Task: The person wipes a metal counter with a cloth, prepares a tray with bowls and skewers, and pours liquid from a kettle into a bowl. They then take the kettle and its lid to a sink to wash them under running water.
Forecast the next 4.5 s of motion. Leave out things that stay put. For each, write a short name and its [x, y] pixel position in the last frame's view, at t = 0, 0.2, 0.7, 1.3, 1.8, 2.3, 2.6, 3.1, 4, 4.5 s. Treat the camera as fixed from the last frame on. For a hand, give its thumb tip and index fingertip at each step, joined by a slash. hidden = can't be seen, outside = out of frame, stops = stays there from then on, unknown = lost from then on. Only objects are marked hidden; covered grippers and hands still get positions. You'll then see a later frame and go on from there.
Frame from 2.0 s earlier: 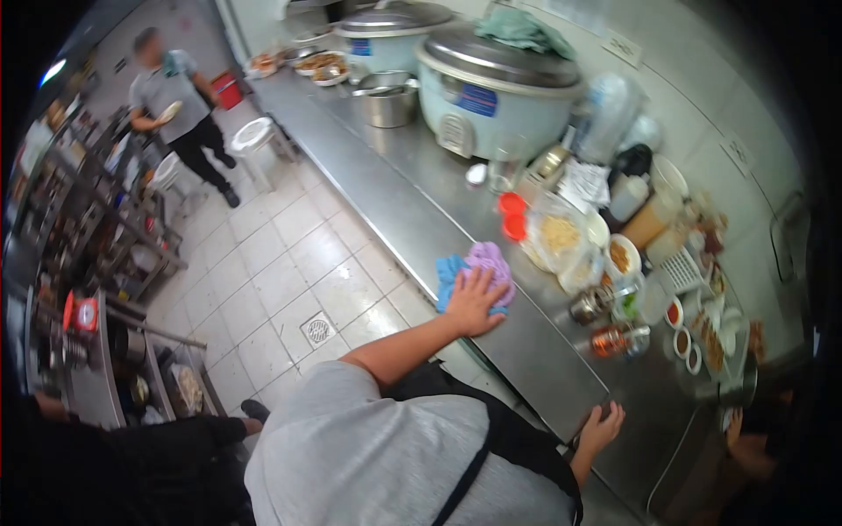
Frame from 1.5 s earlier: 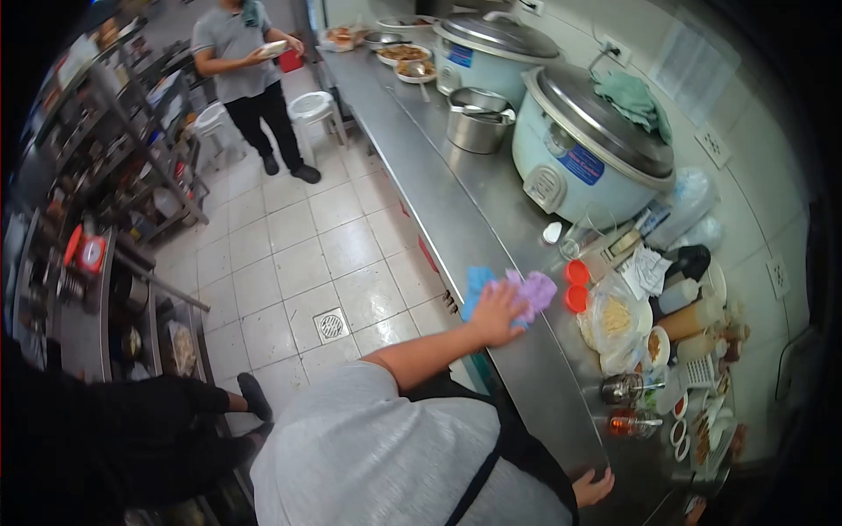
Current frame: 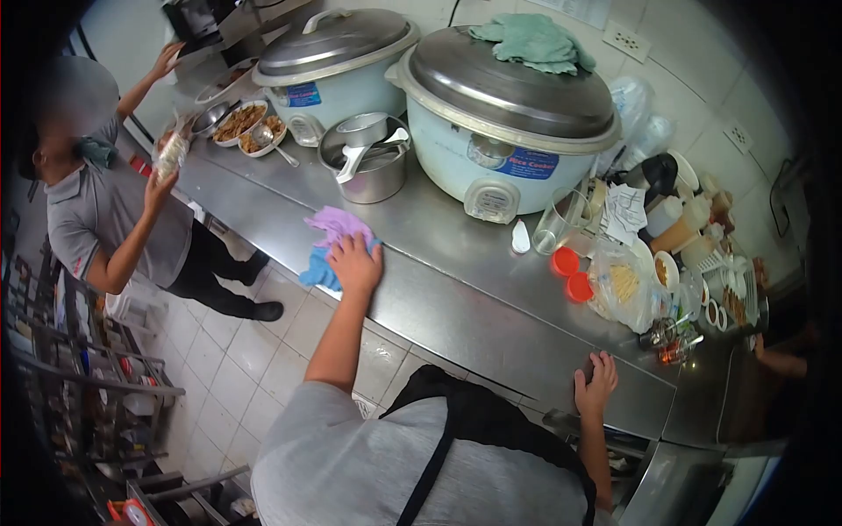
purple and blue cloths: [334, 245] [387, 260] [467, 302] [473, 270] [471, 270] [472, 271] [460, 274] stops
plastic bag of yellow strips: [621, 283] [621, 283] [621, 283] [621, 283] [621, 283] [621, 283] [621, 283] [621, 283] [638, 281] [631, 281]
left hand: [377, 247]/[357, 233] [428, 284]/[416, 260] [491, 302]/[486, 282] [480, 312]/[479, 276] [481, 311]/[480, 277] [478, 304]/[471, 272] [548, 308]/[547, 277] [648, 274]/[650, 249] [647, 307]/[652, 290] [639, 311]/[641, 307]
right hand: [580, 375]/[595, 357] [580, 375]/[595, 358] [582, 377]/[596, 361] [582, 377]/[596, 361] [582, 376]/[596, 361] [606, 376]/[609, 370] [648, 390]/[646, 389] [651, 392]/[651, 389] stops

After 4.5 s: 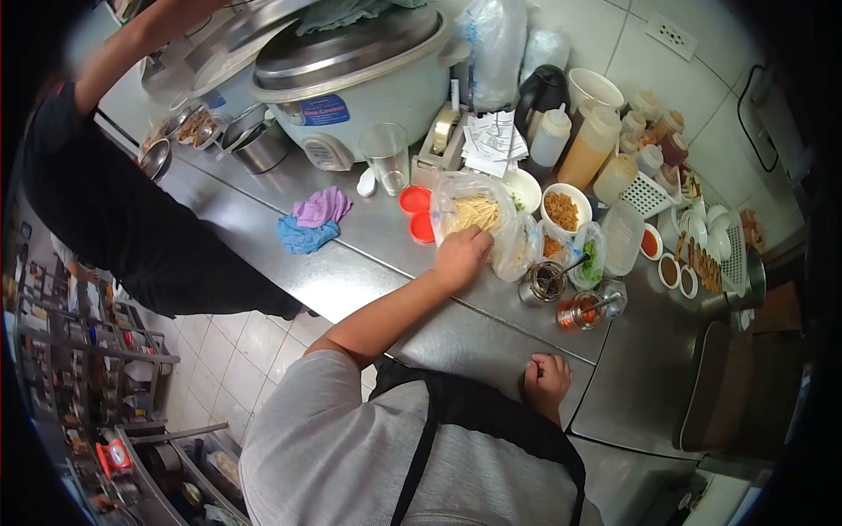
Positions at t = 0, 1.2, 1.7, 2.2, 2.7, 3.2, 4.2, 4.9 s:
left hand: [488, 249]/[488, 244] [480, 254]/[461, 224] [379, 192]/[354, 176] [375, 192]/[361, 185] [356, 188]/[355, 189] [376, 199]/[365, 190] [380, 199]/[361, 184] [381, 199]/[362, 182]

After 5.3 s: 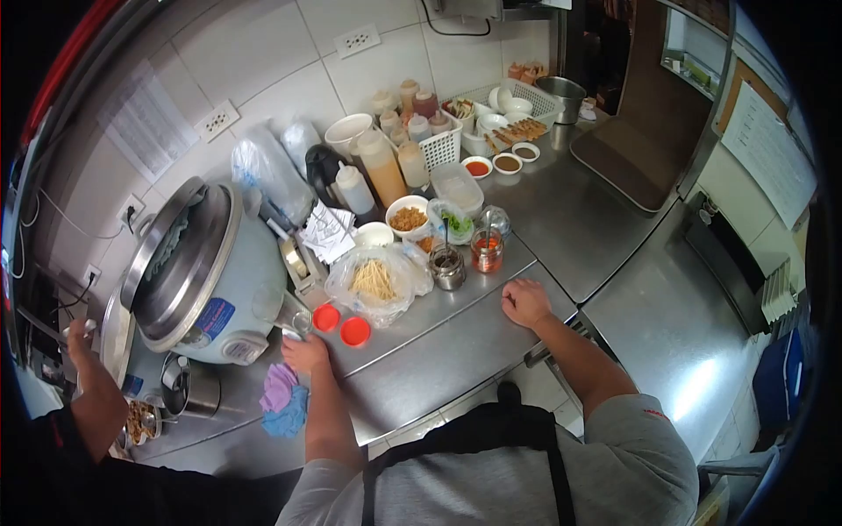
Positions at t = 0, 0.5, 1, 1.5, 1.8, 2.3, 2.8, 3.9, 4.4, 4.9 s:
red jar lid: [325, 317] [325, 317] [325, 317] [325, 317] [325, 317] [325, 317] [325, 317] [325, 317] [321, 311] [301, 361]
red jar lid: [355, 331] [355, 331] [355, 331] [355, 331] [355, 331] [355, 331] [355, 331] [346, 328] [323, 316] [298, 359]
glass jar of red chili: [487, 251] [487, 251] [487, 251] [480, 242] [474, 240] stops
left hand: [306, 336]/[283, 337] [306, 334]/[281, 337] [300, 334]/[274, 340] [463, 295]/[437, 277] [475, 285]/[441, 268] [468, 291]/[441, 272] [466, 292]/[438, 279] [357, 333]/[351, 334] [336, 315]/[326, 314] [315, 364]/[306, 361]
right hand: [507, 300]/[508, 297] [506, 299]/[509, 295] [501, 281]/[511, 257] [488, 261]/[492, 234] [488, 256]/[488, 229] [489, 250]/[493, 235] [491, 250]/[494, 237] [489, 255]/[491, 248] [489, 256]/[491, 252] [488, 257]/[491, 256]

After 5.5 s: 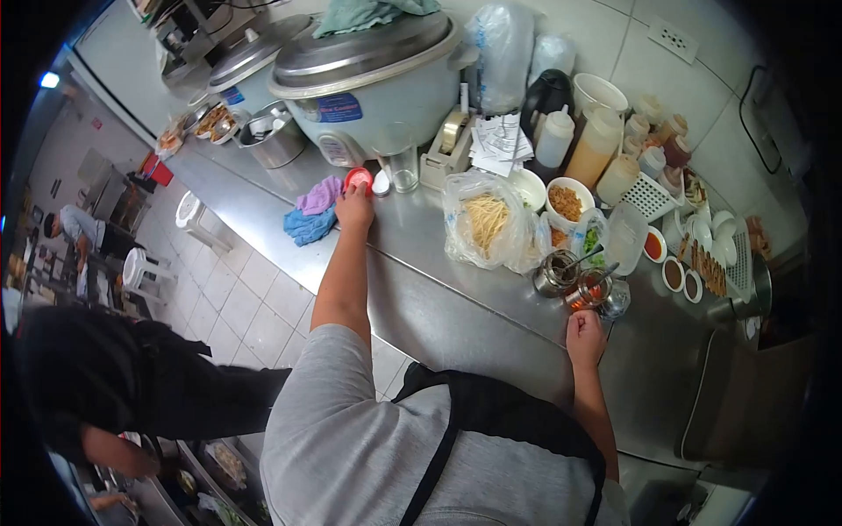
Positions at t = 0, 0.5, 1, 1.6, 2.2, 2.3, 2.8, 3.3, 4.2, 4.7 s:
red jar lid: [358, 183] [365, 197] [408, 261] [507, 296] [508, 297] [508, 297] [508, 297] [508, 297] [544, 293] hidden
red jar lid: [358, 178] [372, 194] [429, 267] [518, 298] [574, 324] [582, 321] [588, 307] [588, 307] hidden hidden
left hand: [367, 198]/[362, 184] [370, 200]/[360, 199] [419, 276]/[415, 273] [501, 317]/[499, 302] [553, 341]/[559, 319] [561, 337]/[565, 318] [549, 341]/[559, 325] [506, 315]/[506, 279] [547, 305]/[538, 267] [550, 302]/[538, 257]
right hand: [575, 316]/[578, 319] [581, 320]/[584, 321] [567, 334]/[573, 330] [581, 298]/[617, 270] [601, 299]/[636, 271] [600, 304]/[634, 276] [585, 300]/[615, 272] [597, 290]/[638, 258] [557, 281]/[582, 236] [571, 280]/[604, 231]

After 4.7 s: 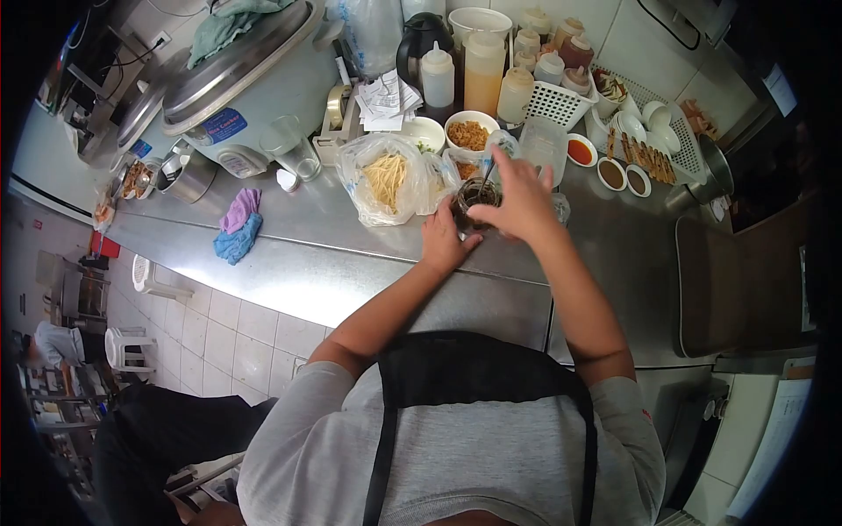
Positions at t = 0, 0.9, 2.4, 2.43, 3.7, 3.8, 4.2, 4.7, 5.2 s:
white ceramic bowl: hidden [660, 135] [574, 65] [544, 72] [294, 193] [294, 192] [296, 196] [286, 212] [286, 212]
steel kettle with black top: [422, 47] [422, 47] hidden hidden [395, 27] [385, 11] [305, 113] [301, 273] [304, 234]
black kettle lid: [426, 26] [426, 26] hidden hidden outside outside [364, 24] [254, 236] [314, 225]
left hand: [478, 238]/[449, 196] [470, 242]/[453, 206] [462, 243]/[445, 207] [456, 240]/[440, 208] [291, 208]/[281, 186] [292, 208]/[281, 185] [291, 210]/[283, 187] [240, 254]/[240, 204] [322, 281]/[328, 269]
right hand: [482, 207]/[501, 147] [644, 126]/[646, 121] [615, 79]/[610, 73] [588, 84]/[582, 80] [394, 8]/[403, 11] outside [310, 74]/[323, 98] [319, 288]/[324, 281] [324, 286]/[327, 290]

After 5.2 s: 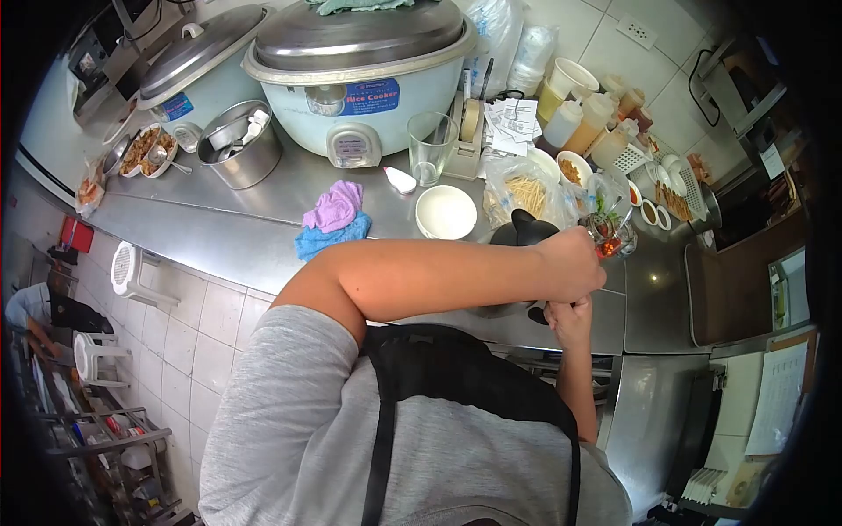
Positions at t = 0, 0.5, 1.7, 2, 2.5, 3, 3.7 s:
steel kettle with black top: [516, 242] [511, 271] [495, 275] [493, 267] [466, 265] [447, 271] [447, 271]
black kettle lid: [537, 235] [539, 249] [351, 194] [283, 237] [308, 248] stops
left hand: [571, 285]/[574, 276] [556, 218]/[552, 213] [331, 201]/[339, 208] [267, 250]/[276, 252] [289, 257]/[291, 258] stops
right hand: [551, 291]/[551, 296] [548, 303]/[549, 306] [545, 307]/[544, 311] [536, 303]/[536, 295] [515, 294]/[514, 281] [533, 277]/[556, 233] [514, 285]/[519, 263]

